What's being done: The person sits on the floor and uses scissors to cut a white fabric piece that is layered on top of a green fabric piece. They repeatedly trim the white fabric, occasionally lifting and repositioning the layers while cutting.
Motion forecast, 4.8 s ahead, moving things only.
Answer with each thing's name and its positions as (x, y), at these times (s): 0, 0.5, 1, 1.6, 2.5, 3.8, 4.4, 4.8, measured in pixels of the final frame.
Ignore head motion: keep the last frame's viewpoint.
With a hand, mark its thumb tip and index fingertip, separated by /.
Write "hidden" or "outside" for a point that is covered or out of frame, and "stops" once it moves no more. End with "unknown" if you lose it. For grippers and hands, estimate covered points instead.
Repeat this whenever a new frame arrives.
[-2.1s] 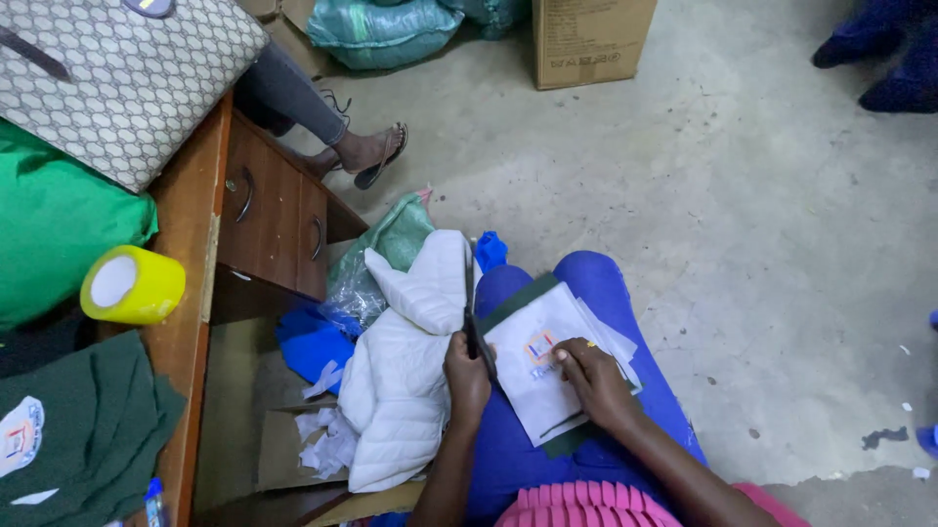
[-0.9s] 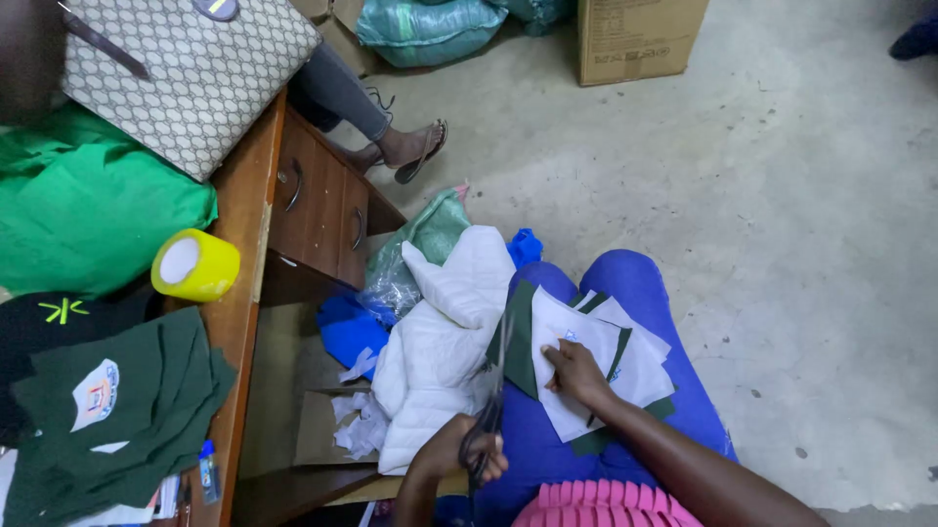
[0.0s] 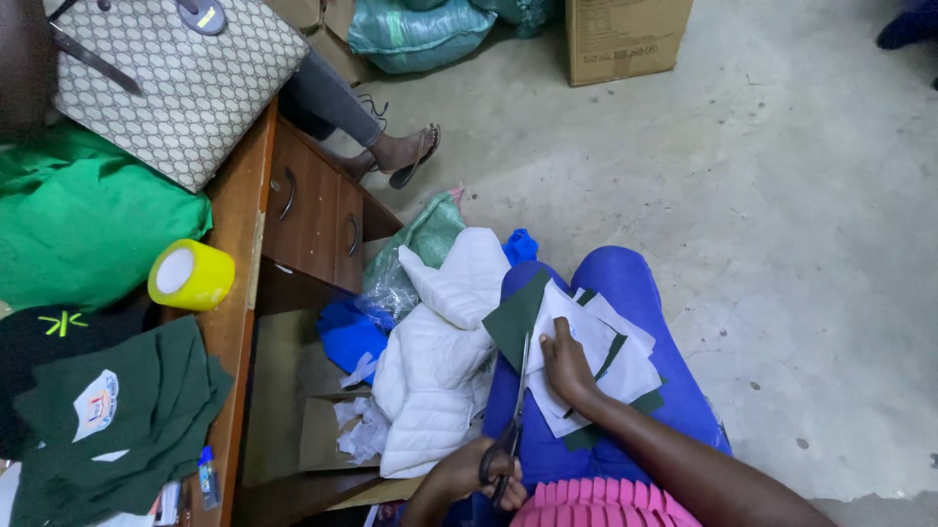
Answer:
black-handled scissors: (519, 403) (521, 387) (507, 353) (435, 319) (469, 311) (507, 423) (513, 385) (457, 312)
green fabric square with white logo backing: (553, 340) (549, 341) (535, 350) (531, 349) (526, 337) (545, 357) (544, 359) (538, 369)
left hand: (516, 470)/(520, 482) (528, 441)/(529, 458) (518, 390)/(524, 405) (465, 343)/(475, 354) (492, 337)/(484, 336) (469, 519)/(497, 505) (510, 429)/(517, 445) (485, 347)/(492, 356)
right hand: (543, 336)/(549, 329) (536, 339)/(540, 335) (529, 357)/(525, 346) (540, 363)/(537, 361) (574, 329)/(573, 324) (533, 340)/(542, 366) (525, 352)/(540, 373) (530, 365)/(532, 384)

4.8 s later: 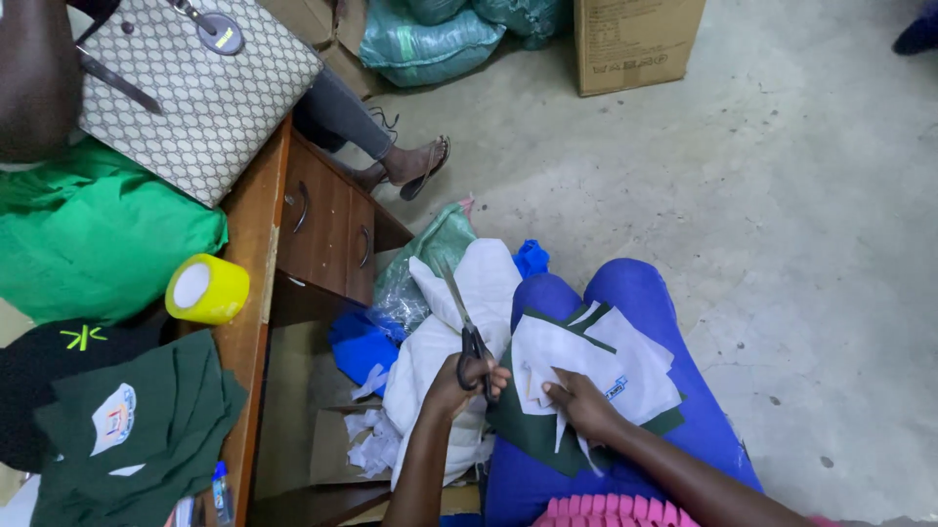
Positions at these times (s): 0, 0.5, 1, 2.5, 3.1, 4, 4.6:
black-handled scissors: (467, 325) (516, 290) (492, 298) (528, 425) (532, 420) (523, 371) (532, 394)
green fabric square with white logo backing: (550, 384) (554, 383) (546, 373) (561, 357) (562, 355) (543, 360) (519, 340)
left hand: (496, 361)/(503, 370) (519, 331)/(507, 330) (514, 327)/(504, 323) (507, 502)/(521, 518) (529, 480)/(535, 495) (533, 404)/(534, 422) (537, 439)/(534, 455)
right hand: (541, 380)/(544, 399) (572, 360)/(568, 381) (557, 374)/(562, 361) (554, 346)/(557, 360) (549, 352)/(570, 373) (548, 371)/(570, 384) (579, 353)/(570, 326)

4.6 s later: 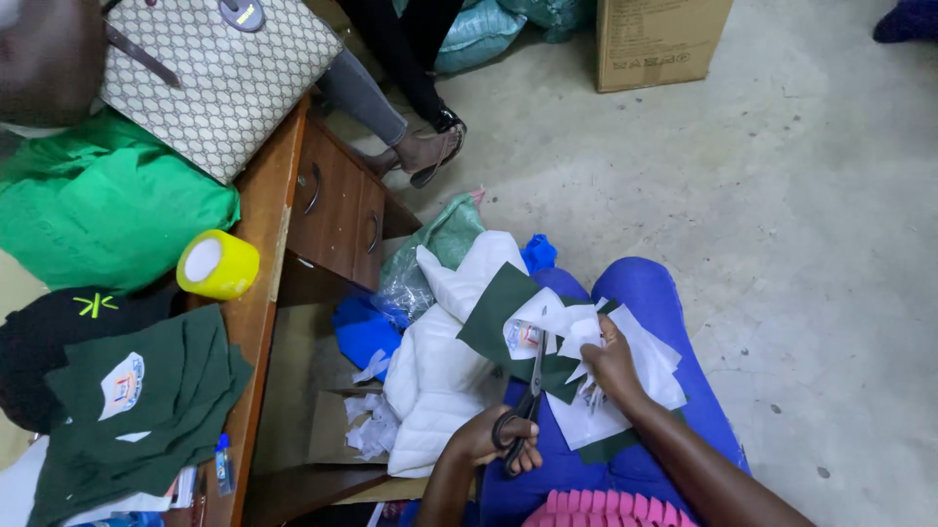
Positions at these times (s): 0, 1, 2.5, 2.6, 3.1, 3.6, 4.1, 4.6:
black-handled scissors: (535, 386) (549, 412) (513, 332) (524, 332) (479, 351) (494, 330) (460, 349) (510, 453)
green fabric square with white logo backing: (525, 332) (555, 340) (574, 385) (577, 385) (557, 387) (565, 379) (562, 381) (565, 371)
left hand: (538, 431)/(533, 447) (527, 480)/(513, 494) (553, 389)/(569, 366) (559, 387)/(568, 382) (506, 386)/(505, 381) (515, 375)/(504, 371) (485, 383)/(478, 392) (494, 522)/outside
right hand: (585, 349)/(577, 321) (600, 317)/(597, 319) (549, 369)/(569, 351) (550, 385)/(566, 354) (549, 365)/(562, 353) (540, 374)/(553, 362) (543, 369)/(546, 368) (550, 357)/(562, 350)

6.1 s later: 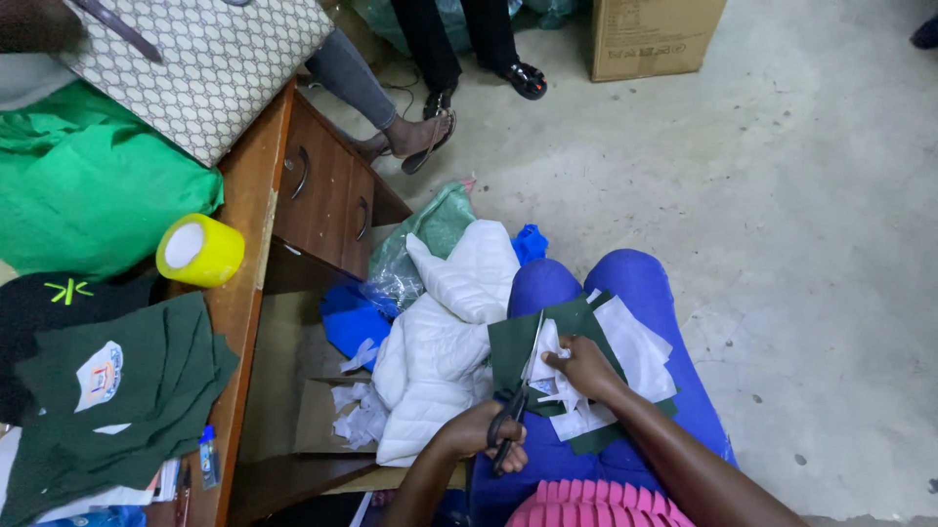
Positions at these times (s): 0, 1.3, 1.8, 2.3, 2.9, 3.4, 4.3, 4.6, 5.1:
black-handled scissors: (523, 384) (488, 313) (536, 327) (509, 373) (512, 425) (527, 408) (458, 334) (350, 397) (346, 399)
green fabric square with white logo backing: (553, 360) (546, 344) (566, 376) (565, 382) (567, 377) (567, 374) (532, 350) (398, 362) (390, 399)
left hand: (524, 436)/(519, 453) (510, 325)/(502, 315) (534, 361)/(526, 364) (510, 427)/(514, 430) (495, 490)/(494, 510) (517, 463)/(516, 478) (491, 356)/(480, 354) (380, 383)/(375, 383) (376, 395)/(373, 394)
right hand: (542, 352)/(536, 358) (567, 355)/(568, 360) (538, 353)/(546, 375) (556, 378)/(558, 385) (555, 369)/(556, 367) (553, 371)/(556, 363) (572, 354)/(569, 348) stops

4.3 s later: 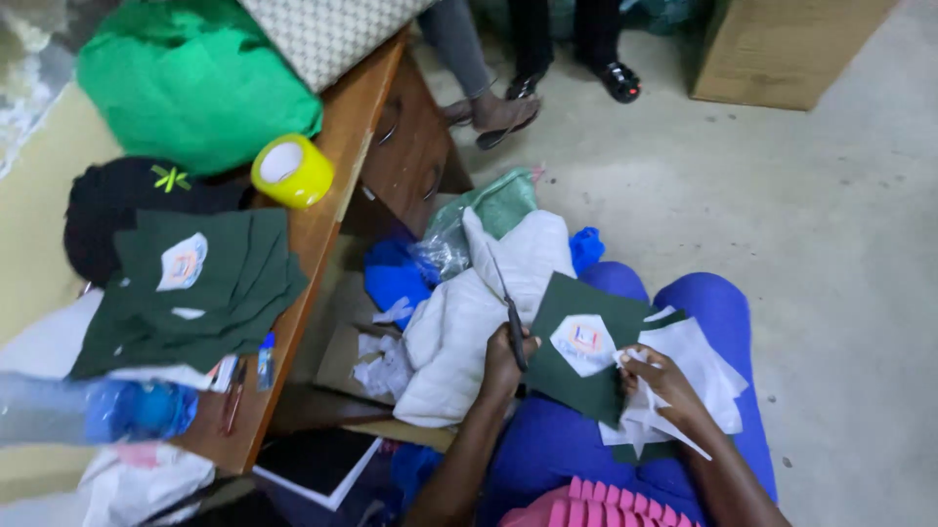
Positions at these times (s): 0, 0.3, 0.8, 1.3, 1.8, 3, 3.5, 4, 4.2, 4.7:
black-handled scissors: (511, 310) (386, 343) (381, 344) (202, 263) (73, 316) (432, 251) (612, 296) (605, 293) (609, 297) (604, 301)
green fabric square with white logo backing: (585, 344) (442, 323) (425, 356) (299, 241) (192, 259) (203, 256) stops
green fabric square with white logo backing: (686, 384) (686, 384) (686, 384) (686, 384) (686, 384) (638, 376) (648, 378) stops
white fabric offcuts: (645, 405) (650, 408) (642, 392) (646, 381) (640, 390) hidden (691, 427) hidden hidden hidden
left hand: (539, 340)/(527, 334) (418, 338)/(412, 337) (410, 349)/(407, 347) (262, 261)/(246, 271) (153, 292)/(142, 307) (472, 295)/(463, 291) (578, 326)/(577, 318) (579, 315)/(573, 315) (589, 332)/(581, 316) (585, 338)/(576, 336)
right hand: (621, 359)/(618, 352) (624, 362)/(623, 362) (619, 355)/(623, 356) (626, 347)/(626, 344) (617, 357)/(624, 361) (646, 380)/(644, 375) (676, 419)/(693, 427) (640, 360)/(632, 336) (639, 352)/(627, 377) (631, 349)/(627, 378)

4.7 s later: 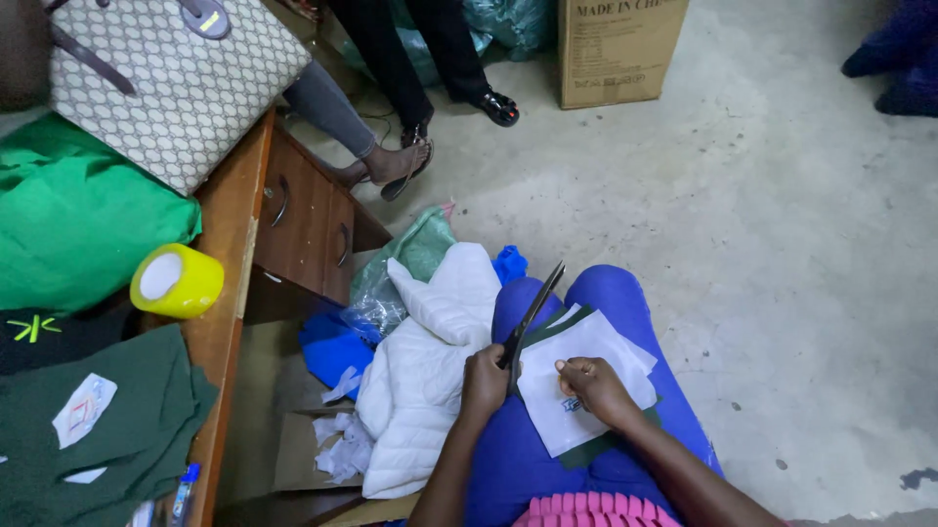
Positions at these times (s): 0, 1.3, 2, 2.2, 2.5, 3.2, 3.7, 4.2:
black-handled scissors: (523, 324) (513, 329) (558, 368) (494, 342) (487, 374) (451, 402) (509, 313) (474, 339)
green fabric square with white logo backing: (577, 382) (561, 390) (562, 396) (554, 375) (534, 373) (531, 371) (548, 380) (544, 379)
left hand: (517, 364)/(508, 364) (491, 374)/(487, 380) (550, 405)/(533, 401) (509, 384)/(498, 386) (497, 413)/(488, 410) (472, 446)/(471, 443) (533, 351)/(521, 352) (499, 375)/(489, 376)
right hand: (556, 362)/(561, 391) (529, 395)/(534, 403) (534, 374)/(545, 395) (518, 369)/(529, 389) (523, 368)/(533, 377) (531, 372)/(538, 383) (532, 369)/(529, 380) (530, 385)/(538, 395)

